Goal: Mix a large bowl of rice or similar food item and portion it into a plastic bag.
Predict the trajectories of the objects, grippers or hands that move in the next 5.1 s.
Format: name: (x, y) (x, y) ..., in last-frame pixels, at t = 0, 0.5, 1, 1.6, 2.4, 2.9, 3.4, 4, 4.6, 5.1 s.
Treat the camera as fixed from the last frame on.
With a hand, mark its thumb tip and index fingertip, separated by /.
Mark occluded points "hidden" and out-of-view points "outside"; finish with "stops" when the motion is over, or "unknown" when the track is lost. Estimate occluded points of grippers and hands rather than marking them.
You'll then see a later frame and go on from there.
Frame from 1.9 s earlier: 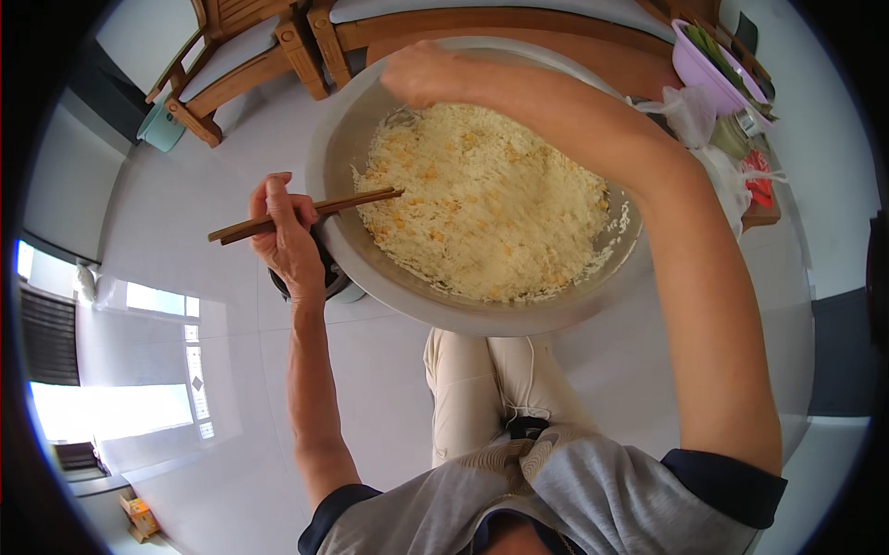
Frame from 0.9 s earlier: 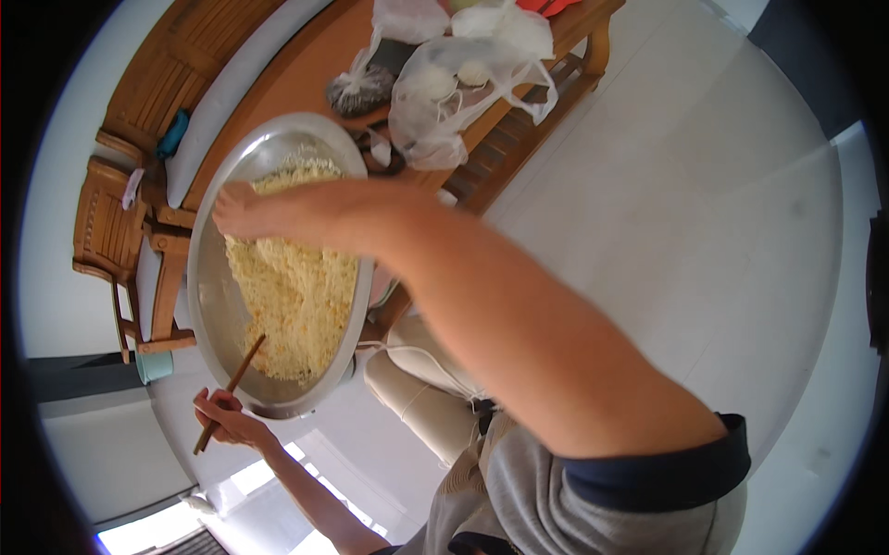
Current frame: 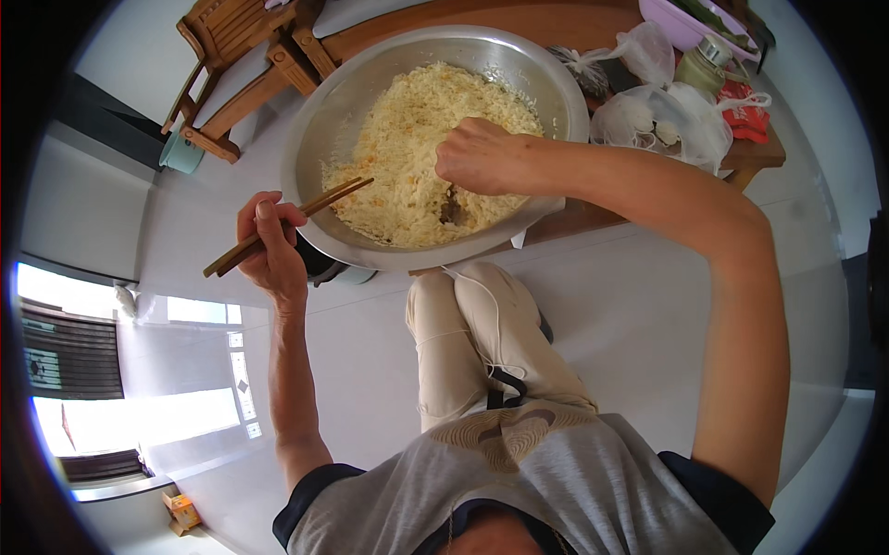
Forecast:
pair of wooden chopsticks: (289, 222) (283, 240) (257, 265) (300, 258) (263, 262) (249, 243) (250, 249) (298, 210) (318, 211) (338, 213)
metal spoon: (451, 198) (409, 96) (425, 192) (447, 156) (473, 120) (348, 132) (429, 181) (477, 160) stops
small clear plastic bag of white powder: hidden hidden hidden hidden hidden hidden hidden hidden (553, 125) (621, 191)
left hand: (261, 203)/(275, 195) (270, 238)/(277, 226) (235, 256)/(253, 240) (288, 253)/(300, 240) (247, 257)/(264, 249) (235, 236)/(247, 226) (242, 234)/(250, 230) (288, 220)/(292, 214) (308, 232)/(280, 201) (360, 322)/(337, 299)
right hand: (468, 163)/(470, 168) (425, 76)/(432, 81) (456, 147)/(467, 154) (512, 101)/(515, 101) (510, 101)/(510, 101) (374, 119)/(377, 123) (465, 143)/(477, 147) (480, 134)/(487, 119) (562, 111)/(569, 115) (641, 180)/(634, 192)

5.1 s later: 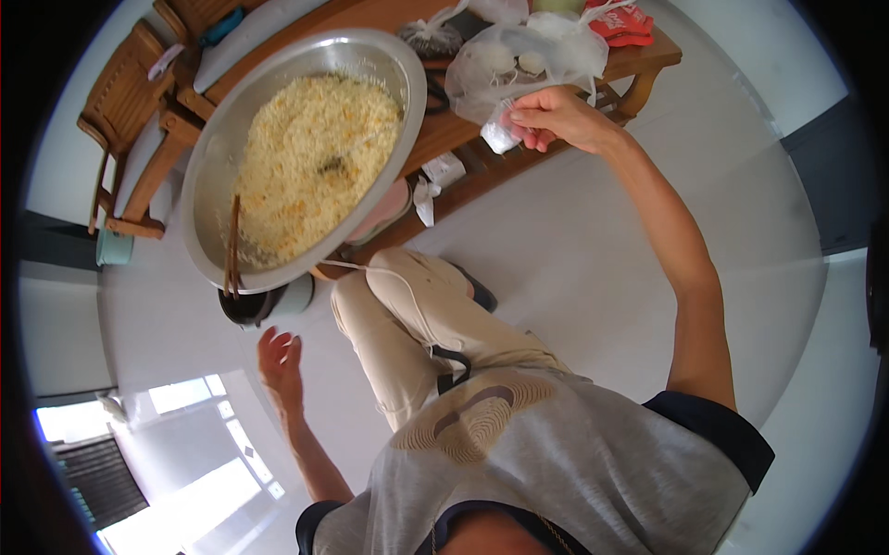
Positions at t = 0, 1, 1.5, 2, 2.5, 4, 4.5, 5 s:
small clear plastic bag of white powder: (500, 132) (415, 296) (422, 295) (426, 296) (419, 287) (410, 293) stops
left hand: (296, 340)/(272, 325) (403, 289)/(413, 288) (410, 291)/(420, 289) (418, 298)/(422, 294) (415, 299)/(420, 299) (419, 306)/(401, 283) stops
right hand: (512, 113)/(511, 127) (415, 296)/(410, 280) (424, 287)/(423, 286) (428, 291)/(427, 293) (429, 284)/(432, 281) (426, 286)/(416, 277) (425, 290)/(415, 283) (425, 292)/(414, 287)

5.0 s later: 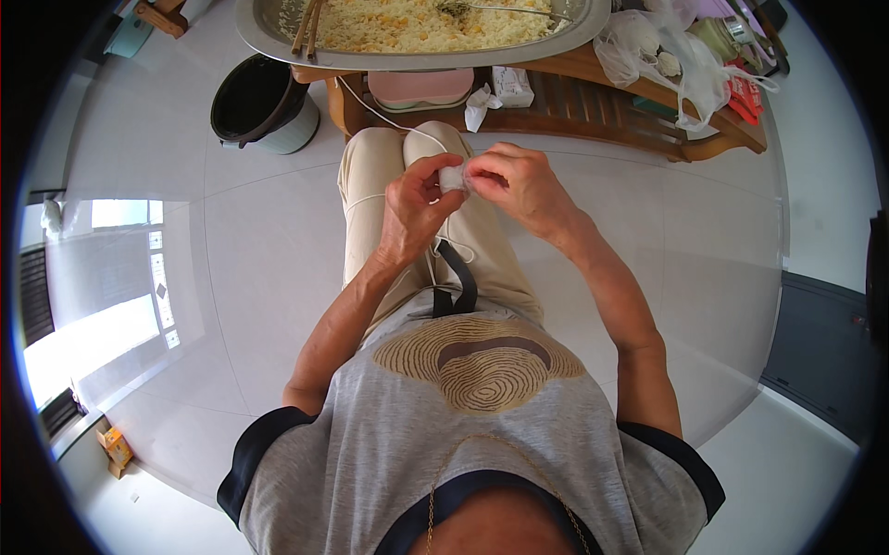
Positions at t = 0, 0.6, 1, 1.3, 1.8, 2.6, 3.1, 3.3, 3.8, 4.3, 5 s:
small clear plastic bag of white powder: (453, 179) (471, 170) (449, 166) (437, 166) (438, 165) (433, 170) (465, 134) (531, 105) (579, 139) (579, 156) (584, 176)
left hand: (461, 191)/(457, 163) (466, 189)/(465, 160) (446, 188)/(445, 155) (435, 186)/(435, 155) (431, 183)/(431, 154) (430, 187)/(430, 154) (462, 142)/(473, 129) (530, 112)/(535, 100) (580, 146)/(577, 130) (573, 147)/(572, 142) (584, 168)/(586, 160)
right hand: (478, 181)/(470, 169) (516, 118)/(505, 118) outside outside outside outside outside outside (602, 137)/(593, 131) (591, 159)/(591, 150) (589, 176)/(594, 171)

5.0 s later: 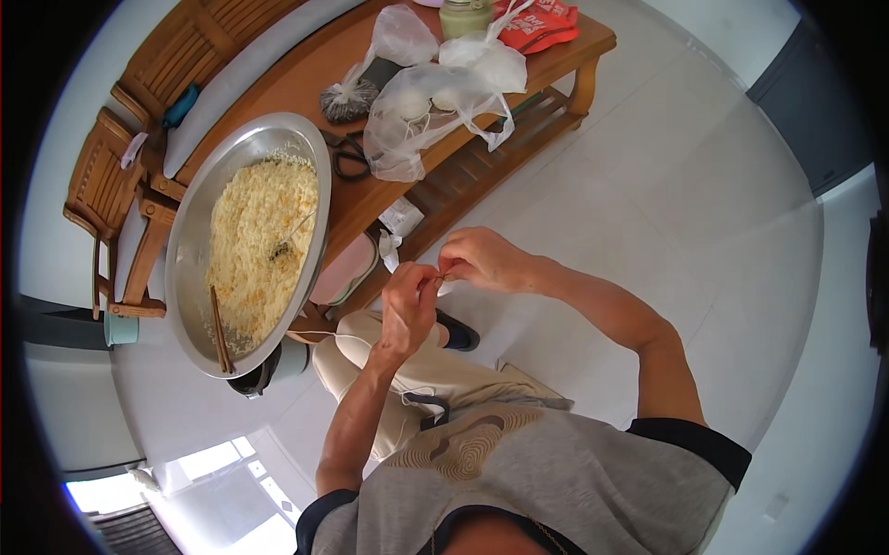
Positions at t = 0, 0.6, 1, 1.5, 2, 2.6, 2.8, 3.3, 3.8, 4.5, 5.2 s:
small clear plastic bag of white powder: (444, 283) (460, 245) (477, 248) (501, 223) (502, 208) (494, 233) (490, 233) (485, 249) (433, 310) (435, 339) (437, 340)
left hand: (438, 279)/(435, 271) (449, 242)/(449, 234) (468, 240)/(467, 234) (493, 211)/(490, 202) (489, 210)/(491, 194) (490, 223)/(492, 207) (487, 221)/(490, 208) (472, 230)/(473, 214) (429, 301)/(433, 306) (427, 326)/(434, 327) (429, 329)/(435, 328)
right hand: (450, 278)/(450, 270) (476, 238)/(476, 231) (488, 239)/(487, 231) (510, 214)/(511, 207) (517, 205)/(513, 196) (509, 217)/(507, 202) (509, 220)/(507, 207) (494, 228)/(498, 222) (440, 314)/(442, 303) (443, 332)/(443, 329) (447, 329)/(445, 332)

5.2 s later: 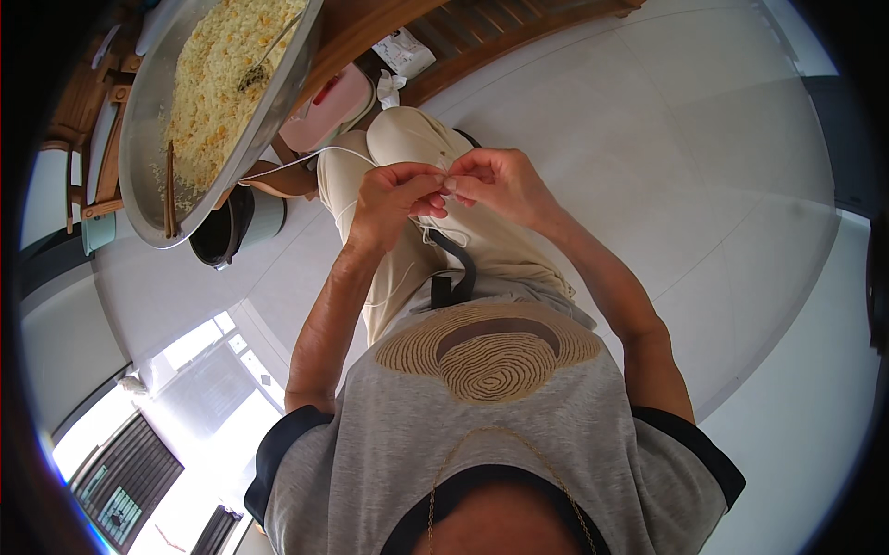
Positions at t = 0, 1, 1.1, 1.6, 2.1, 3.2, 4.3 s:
small clear plastic bag of white powder: (444, 191) (452, 189) (452, 189) (447, 183) (453, 167) (455, 164) (448, 150)
left hand: (436, 177)/(443, 177) (440, 173)/(445, 173) (441, 173)/(446, 174) (440, 173)/(444, 174) (440, 166)/(446, 171) (435, 155)/(440, 156) (427, 141)/(431, 116)
right hand: (459, 179)/(454, 183) (464, 180)/(459, 180) (465, 179)/(460, 180) (459, 181)/(456, 178) (467, 171)/(464, 168) (467, 162)/(465, 160) (469, 124)/(467, 131)

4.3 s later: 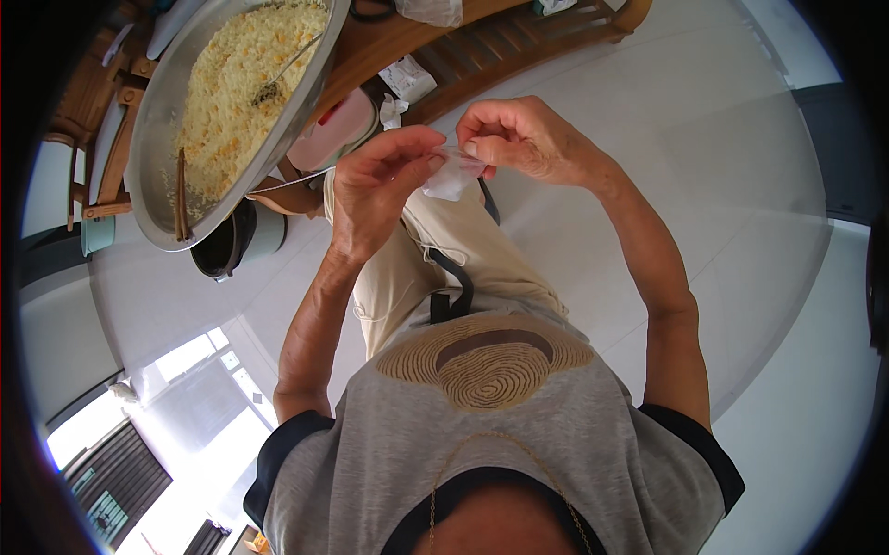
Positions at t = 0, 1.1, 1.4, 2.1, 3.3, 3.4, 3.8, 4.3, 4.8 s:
left hand: (433, 163)/(437, 140) (445, 166)/(444, 154) (441, 158)/(439, 147) (440, 155)/(438, 144) (427, 152)/(426, 134) (426, 154)/(426, 138) (434, 167)/(437, 154) (434, 174)/(439, 162) (439, 175)/(439, 165)
right hand: (472, 149)/(470, 155) (462, 140)/(462, 145) (463, 157)/(463, 147) (465, 151)/(470, 142) (463, 130)/(455, 132) (460, 135)/(454, 140) (453, 150)/(452, 164) (449, 152)/(450, 164) (447, 162)/(450, 172)

